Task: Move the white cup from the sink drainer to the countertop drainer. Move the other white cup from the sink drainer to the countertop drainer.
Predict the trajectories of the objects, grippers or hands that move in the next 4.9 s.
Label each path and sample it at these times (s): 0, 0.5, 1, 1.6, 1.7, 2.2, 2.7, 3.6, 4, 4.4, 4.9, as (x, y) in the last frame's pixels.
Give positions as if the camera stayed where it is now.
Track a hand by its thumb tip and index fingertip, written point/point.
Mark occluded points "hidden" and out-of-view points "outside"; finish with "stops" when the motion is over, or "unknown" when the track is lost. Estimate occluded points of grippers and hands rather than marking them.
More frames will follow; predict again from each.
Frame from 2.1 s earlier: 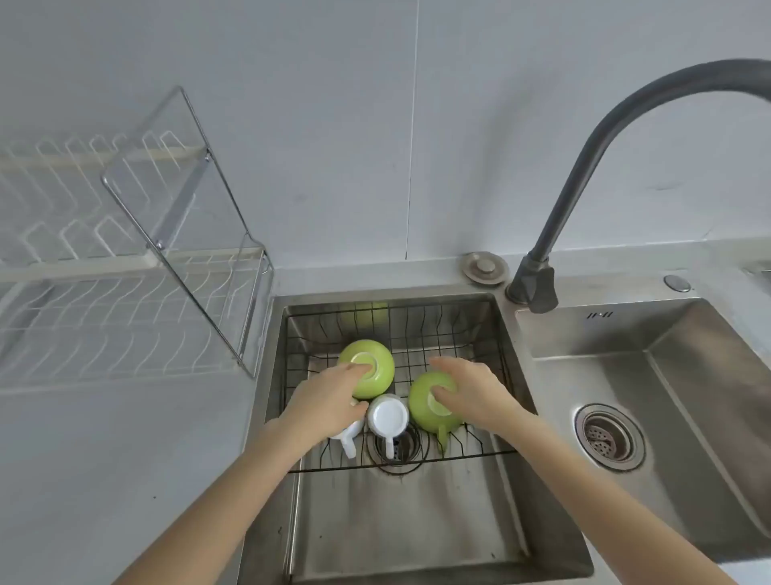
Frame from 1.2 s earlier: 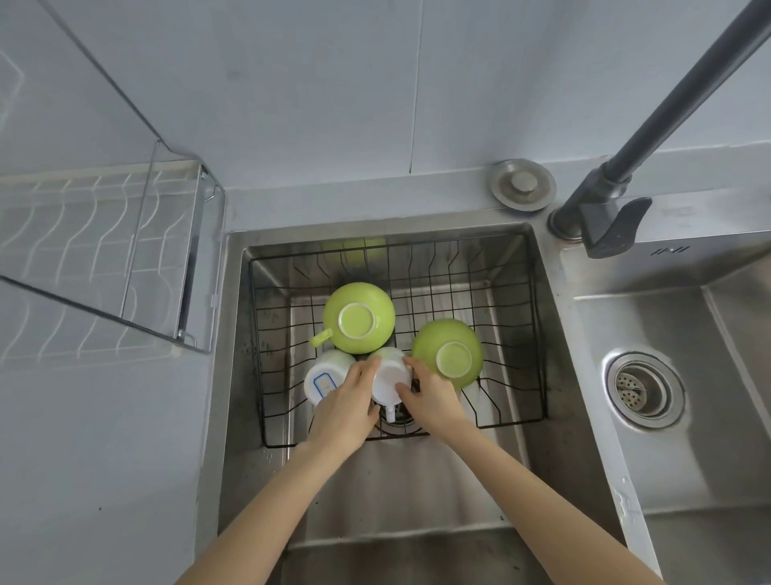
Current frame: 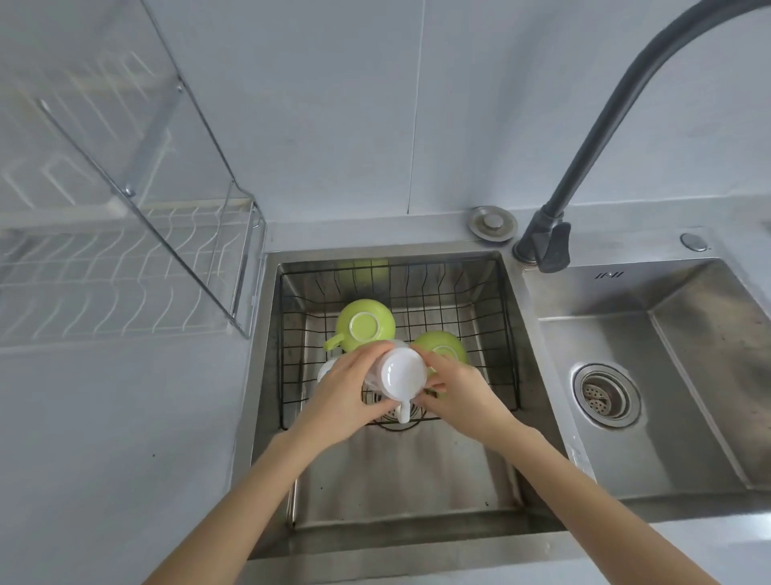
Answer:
plain white mug: (396, 374) (305, 391) outside outside outside (7, 97) (55, 135) (72, 142) stops
left hand: (402, 398)/(398, 343) (314, 443)/(296, 346) outside outside outside outside/(5, 49) (42, 145)/(59, 97) outside (187, 162)/(192, 90) (303, 283)/(301, 235) (328, 352)/(324, 311)
right hand: (413, 395)/(404, 342) (327, 417)/(322, 338) (12, 428)/outside outside outside (8, 107)/(30, 40) (55, 138)/(77, 83) (75, 93)/(58, 10) (315, 221)/(300, 162) (390, 280)/(378, 237) (384, 343)/(382, 314)

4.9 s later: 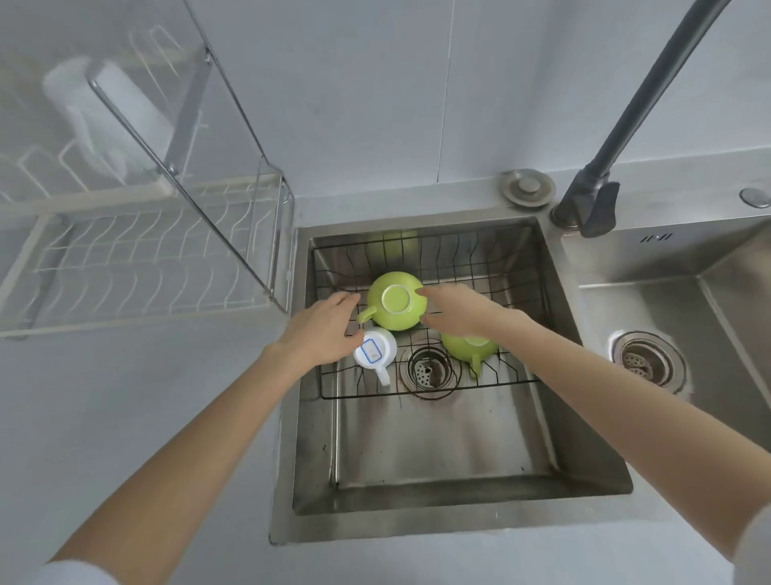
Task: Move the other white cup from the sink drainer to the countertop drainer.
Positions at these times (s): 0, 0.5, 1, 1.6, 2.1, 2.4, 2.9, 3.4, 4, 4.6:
white mug with blue label: (375, 349) (375, 350) (375, 354) (396, 346) (387, 338) (301, 303) (51, 264) outside outside outside
left hand: (364, 325)/(358, 284) (365, 364)/(365, 325) (371, 362)/(367, 328) (394, 367)/(386, 324) (385, 361)/(363, 307) (281, 340)/(243, 256) outside outside outside outside
right hand: (420, 315)/(416, 286) (414, 356)/(397, 322) (383, 359)/(375, 323) (404, 369)/(398, 321) (392, 361)/(382, 303) (302, 323)/(300, 257) outside/(8, 200) outside outside outside

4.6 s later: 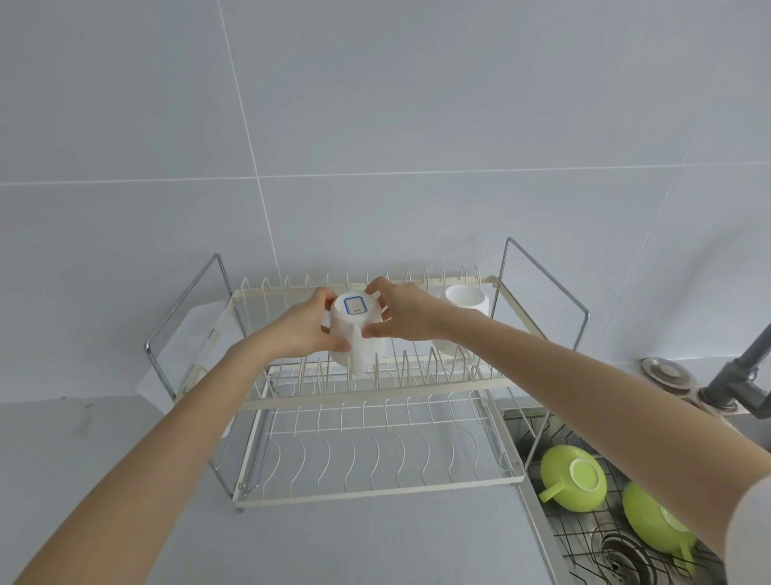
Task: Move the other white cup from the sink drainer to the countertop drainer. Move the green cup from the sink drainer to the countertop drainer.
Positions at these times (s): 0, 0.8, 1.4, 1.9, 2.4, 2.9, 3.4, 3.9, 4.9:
left hand: (349, 347)/(343, 302) (342, 325)/(333, 291) (499, 303)/(480, 257) (671, 356)/(634, 310) (699, 400)/(650, 356) (701, 439)/(659, 403) (689, 479)/(654, 451) (687, 515)/(650, 499) (675, 503)/(642, 495)
right hand: (360, 334)/(369, 294) (389, 321)/(383, 265) (565, 323)/(545, 264) (720, 364)/(686, 310) (759, 417)/(714, 370) (754, 450)/(716, 409) (720, 490)/(691, 457) (693, 516)/(672, 485) (691, 496)/(680, 468)

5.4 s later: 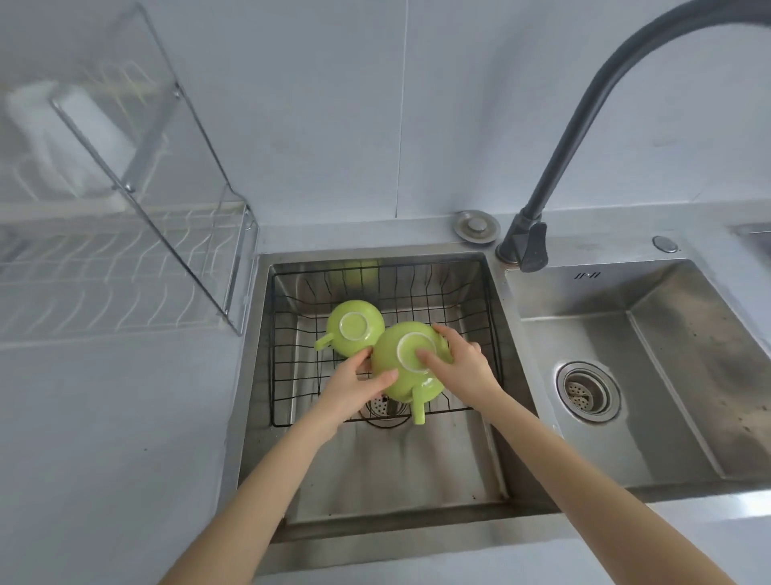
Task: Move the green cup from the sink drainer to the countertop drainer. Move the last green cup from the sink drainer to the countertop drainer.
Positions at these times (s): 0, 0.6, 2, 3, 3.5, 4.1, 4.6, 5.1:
green cup: (411, 362) (313, 390) (149, 296) (187, 268) stops
left hand: (399, 370)/(381, 344) (287, 440)/(277, 374) (110, 326)/(109, 265) (158, 288)/(156, 249) (149, 291)/(131, 245) (105, 363)/(113, 315) (235, 385)/(236, 333) (331, 364)/(318, 318)
right hand: (417, 348)/(433, 319) (302, 389)/(331, 335) (105, 304)/(158, 254) (158, 263)/(198, 235) (148, 270)/(194, 231) (156, 373)/(180, 315) (290, 397)/(308, 342) (372, 376)/(381, 329)

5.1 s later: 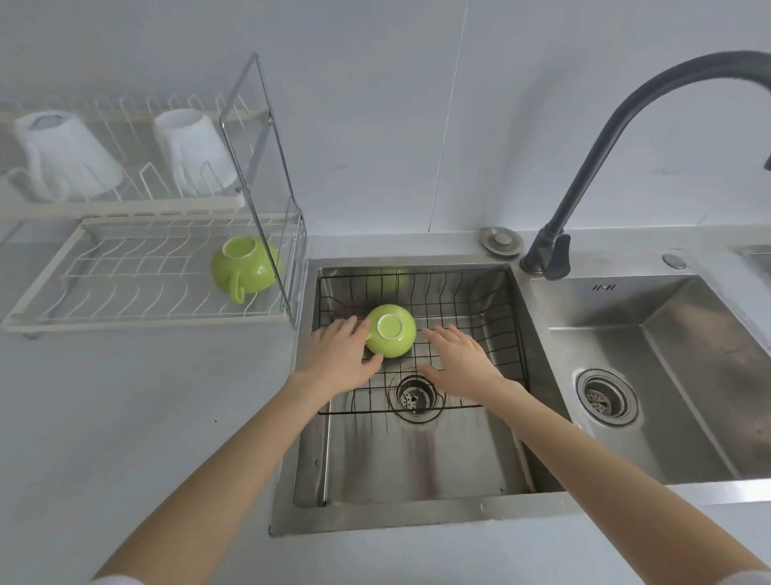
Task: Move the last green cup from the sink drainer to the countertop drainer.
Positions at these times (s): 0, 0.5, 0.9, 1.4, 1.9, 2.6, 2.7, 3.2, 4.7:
green cup: (390, 330) (390, 330) (392, 329) (391, 332) (395, 337) (410, 361) (400, 364) (322, 376) (161, 278)
left hand: (384, 349)/(370, 311) (388, 326)/(375, 299) (392, 320)/(376, 304) (389, 319)/(377, 303) (393, 325)/(378, 313) (393, 366)/(378, 342) (382, 372)/(367, 346) (288, 389)/(279, 358) (125, 289)/(124, 263)
right hand: (418, 362)/(424, 324) (417, 345)/(424, 321) (405, 337)/(415, 327) (400, 330)/(413, 327) (410, 329)/(419, 320) (426, 335)/(428, 325) (416, 338)/(420, 326) (300, 388)/(338, 331) (132, 268)/(167, 247)

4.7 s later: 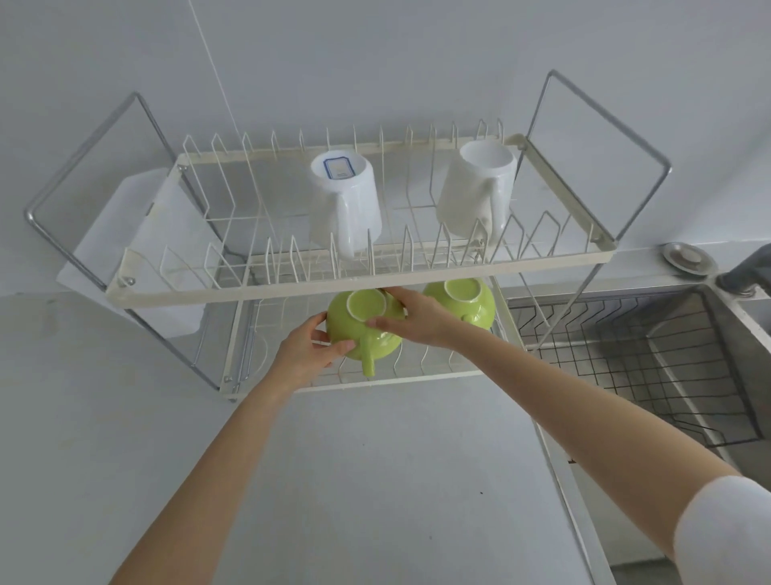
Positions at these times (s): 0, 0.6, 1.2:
right hand: (366, 320)/(378, 290) (356, 307)/(367, 273) (357, 316)/(358, 275)

